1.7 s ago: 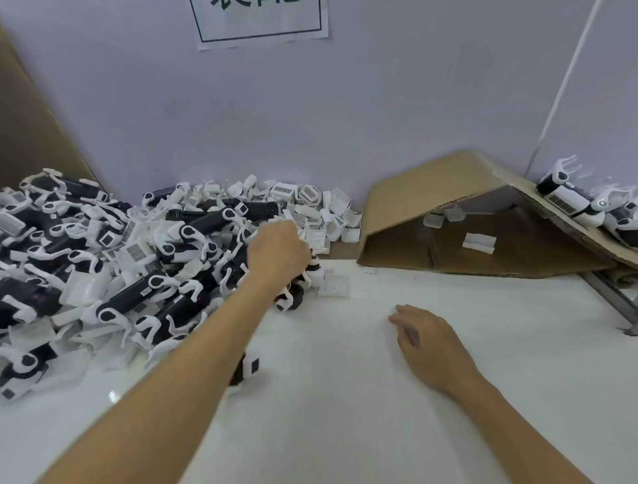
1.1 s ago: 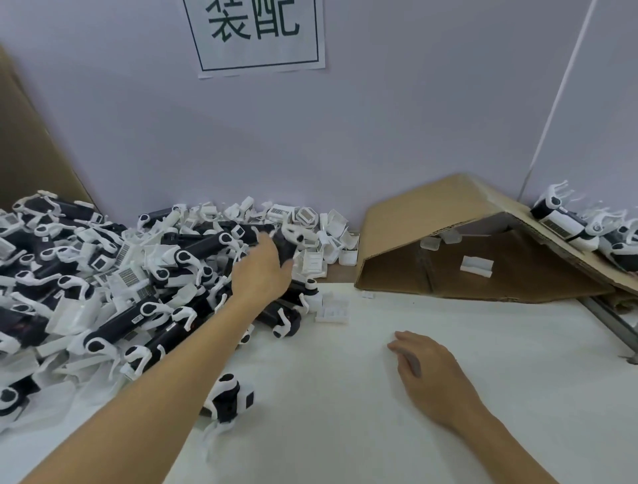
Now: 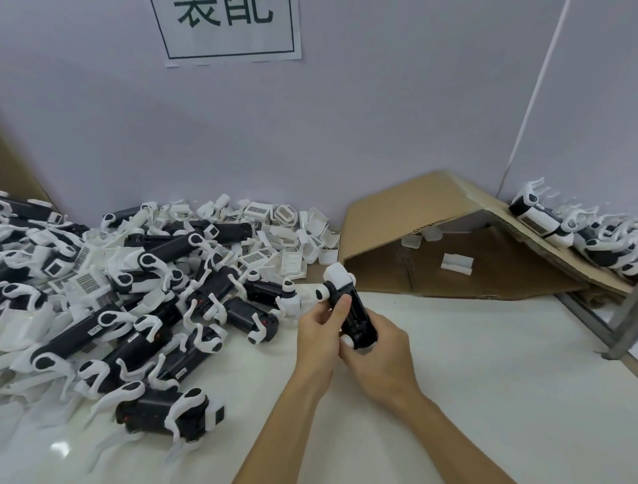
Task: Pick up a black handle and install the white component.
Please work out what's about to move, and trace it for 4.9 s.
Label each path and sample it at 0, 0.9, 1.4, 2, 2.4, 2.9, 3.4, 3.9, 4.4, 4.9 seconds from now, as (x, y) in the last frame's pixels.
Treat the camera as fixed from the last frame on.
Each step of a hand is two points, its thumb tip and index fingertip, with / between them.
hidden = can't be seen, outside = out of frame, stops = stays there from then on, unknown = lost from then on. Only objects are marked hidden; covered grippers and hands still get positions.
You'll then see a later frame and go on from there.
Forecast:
black handle with white legs: (351, 309) (353, 305) (345, 301) (375, 313) (345, 298) (320, 306) (336, 306) (340, 305) stops
left hand: (346, 298)/(354, 298) (349, 293)/(359, 294) (345, 304)/(350, 292) (360, 326)/(370, 309) (337, 295)/(342, 290) (327, 286)/(328, 292) (323, 297)/(339, 292) (328, 299)/(343, 293) (332, 299)/(345, 294) (335, 297)/(345, 291)
right hand: (340, 340)/(342, 319) (338, 335)/(341, 313) (334, 335)/(344, 294) (359, 313)/(376, 290) (362, 312)/(374, 279) (355, 327)/(341, 315) (352, 320)/(348, 308) (350, 336)/(345, 306) (347, 329)/(347, 301) (350, 329)/(348, 301)

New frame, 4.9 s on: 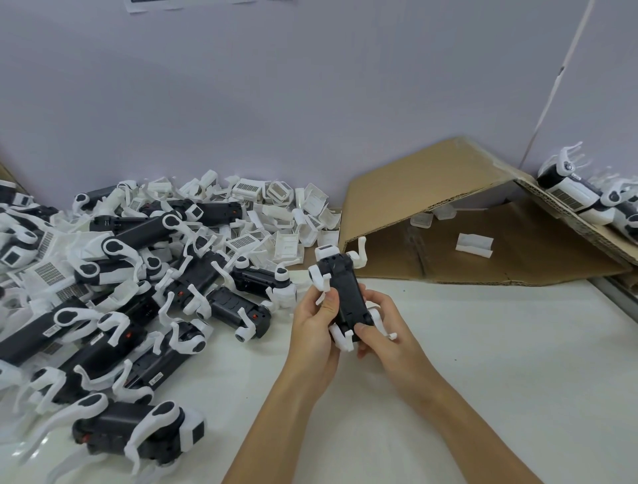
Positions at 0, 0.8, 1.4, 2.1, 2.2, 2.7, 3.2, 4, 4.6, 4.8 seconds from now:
black handle with white legs: (346, 294) (350, 290) (326, 290) (279, 283) (281, 282) (352, 298) (343, 294) (350, 298) (362, 306) (366, 308)
white cover with grid pattern: hidden hidden hidden (327, 297) (345, 292) (383, 298) (377, 312) (354, 298) (362, 309) (366, 310)
left hand: (336, 288)/(348, 279) (342, 285)/(353, 283) (331, 284)/(338, 281) (277, 274)/(289, 267) (276, 274)/(288, 269) (363, 300)/(362, 282) (337, 289)/(350, 276) (354, 284)/(361, 267) (353, 280)/(372, 280) (357, 279)/(378, 291)
right hand: (354, 324)/(351, 292) (360, 319)/(360, 287) (338, 337)/(330, 301) (311, 306)/(317, 283) (334, 303)/(339, 278) (371, 302)/(374, 285) (373, 290)/(361, 311) (361, 299)/(356, 281) (360, 282)/(340, 299) (374, 284)/(346, 302)

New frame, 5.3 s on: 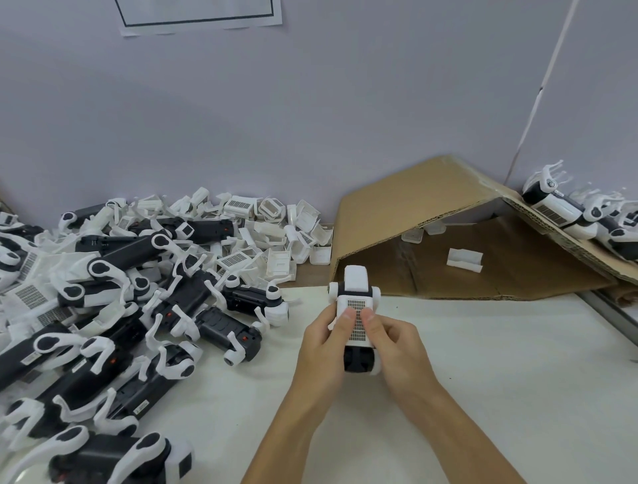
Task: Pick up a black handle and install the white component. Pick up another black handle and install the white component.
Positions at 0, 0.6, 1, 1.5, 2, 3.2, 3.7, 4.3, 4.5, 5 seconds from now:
black handle with white legs: (357, 321) (353, 314) (352, 321) (329, 308) (369, 301) (340, 279) (522, 182) stops
white cover with grid pattern: (356, 320) (352, 309) (351, 322) (326, 300) (374, 292) (348, 265) hidden hidden hidden hidden
black handle with white legs: (253, 301) (253, 301) (253, 301) (253, 301) (253, 301) (253, 301) (253, 301) (245, 298) (237, 297) (309, 271)
left hand: (353, 307)/(369, 299) (354, 312)/(363, 298) (343, 296)/(364, 299) (307, 299)/(335, 293) (312, 300)/(314, 291) (287, 305)/(283, 266) (296, 306)/(309, 291) (298, 306)/(281, 272) (276, 304)/(273, 275) (317, 229)/(314, 241)
right hand: (364, 306)/(338, 318) (355, 311)/(340, 305) (362, 309)/(339, 315) (320, 340)/(343, 295) (396, 301)/(381, 306) (361, 274)/(347, 294) (400, 258)/(380, 251) (367, 320)/(346, 309) (365, 321)/(346, 311) (331, 317)/(339, 288)

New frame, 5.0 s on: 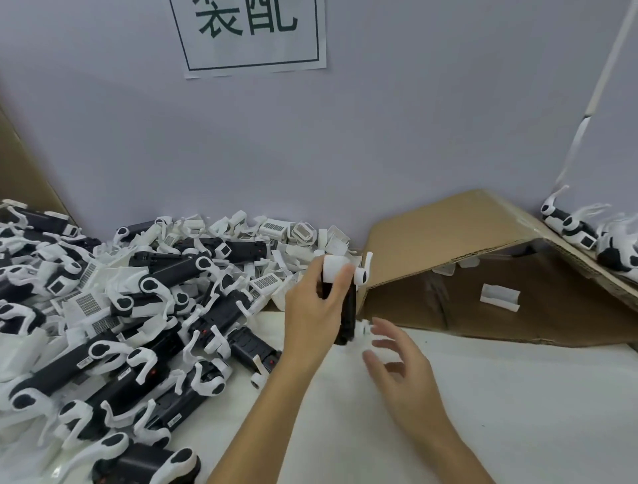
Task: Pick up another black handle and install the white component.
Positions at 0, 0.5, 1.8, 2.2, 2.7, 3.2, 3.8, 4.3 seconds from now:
black handle with white legs: (341, 301) (374, 324) (356, 331) (350, 325) (393, 349) (391, 344) (321, 334) (339, 336)
left hand: (352, 261)/(348, 272) (347, 320)/(354, 326) (356, 326)/(363, 326) (354, 333)/(363, 322) (368, 362)/(385, 352) (368, 362)/(382, 351) (336, 318)/(333, 329) (327, 326)/(344, 321)
right hand: (360, 348)/(369, 319) (363, 353)/(364, 342) (343, 369)/(362, 346) (358, 360)/(376, 314) (366, 341)/(395, 321) (365, 340)/(393, 318) (387, 344)/(366, 326) (356, 364)/(351, 332)

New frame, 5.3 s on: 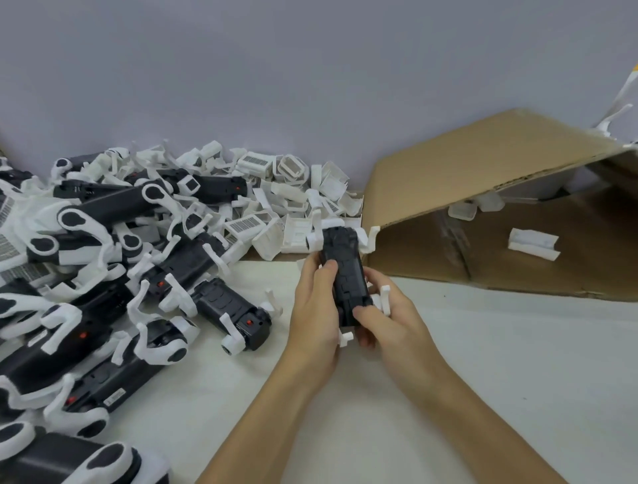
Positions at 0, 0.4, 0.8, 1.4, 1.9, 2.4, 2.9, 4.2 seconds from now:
black handle with white legs: (346, 274) (347, 273) (347, 273) (345, 258) (320, 247) (296, 232) (329, 243) (355, 269)
white cover with grid pattern: hidden hidden hidden hidden hidden hidden (388, 280) (355, 271)
left hand: (333, 263)/(353, 249) (337, 264)/(355, 247) (338, 264)/(356, 244) (326, 253)/(338, 251) (331, 234)/(333, 238) (287, 216)/(295, 216) (314, 228)/(350, 246) (352, 255)/(369, 251)
right hand: (356, 312)/(337, 272) (357, 313)/(340, 269) (353, 314)/(337, 270) (358, 289)/(364, 253) (363, 287)/(353, 248) (314, 284)/(295, 248) (410, 259)/(385, 250) (366, 261)/(335, 264)

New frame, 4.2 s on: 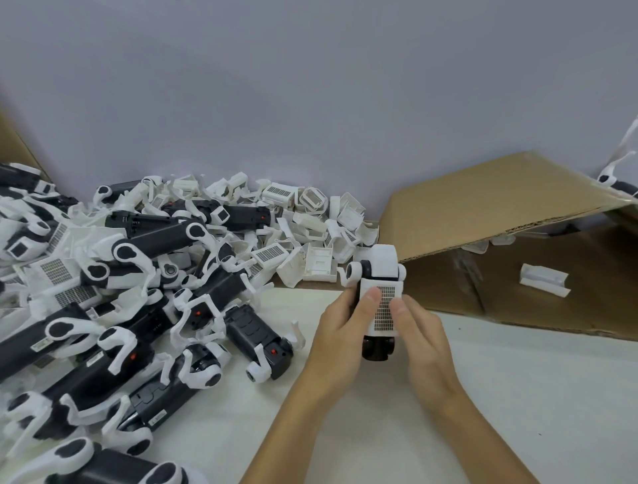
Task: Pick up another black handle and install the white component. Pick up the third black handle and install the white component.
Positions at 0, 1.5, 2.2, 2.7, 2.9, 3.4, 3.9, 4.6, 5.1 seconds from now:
black handle with white legs: (379, 303) (365, 295) (356, 273) (378, 271) (381, 278) (377, 275) (491, 145) hidden hidden
white cover with grid pattern: (381, 307) (365, 295) (356, 269) (389, 262) (380, 269) (381, 270) hidden hidden hidden
black handle with white legs: (258, 340) (258, 340) (258, 340) (258, 340) (258, 340) (258, 340) (258, 340) (258, 340) (265, 353)
left hand: (377, 291)/(390, 286) (368, 302)/(376, 286) (345, 270)/(370, 274) (343, 270)/(346, 278) (340, 281)/(344, 275) (344, 264)/(346, 261) (332, 291)/(336, 262) (365, 302)/(379, 298) (257, 311)/(248, 299)
right hand: (389, 297)/(360, 298) (381, 299)/(358, 280) (340, 312)/(375, 266) (406, 277)/(382, 281) (387, 301)/(398, 271) (387, 302)/(400, 270) (514, 157)/(483, 133) (382, 318)/(362, 310) (386, 316)/(364, 310)

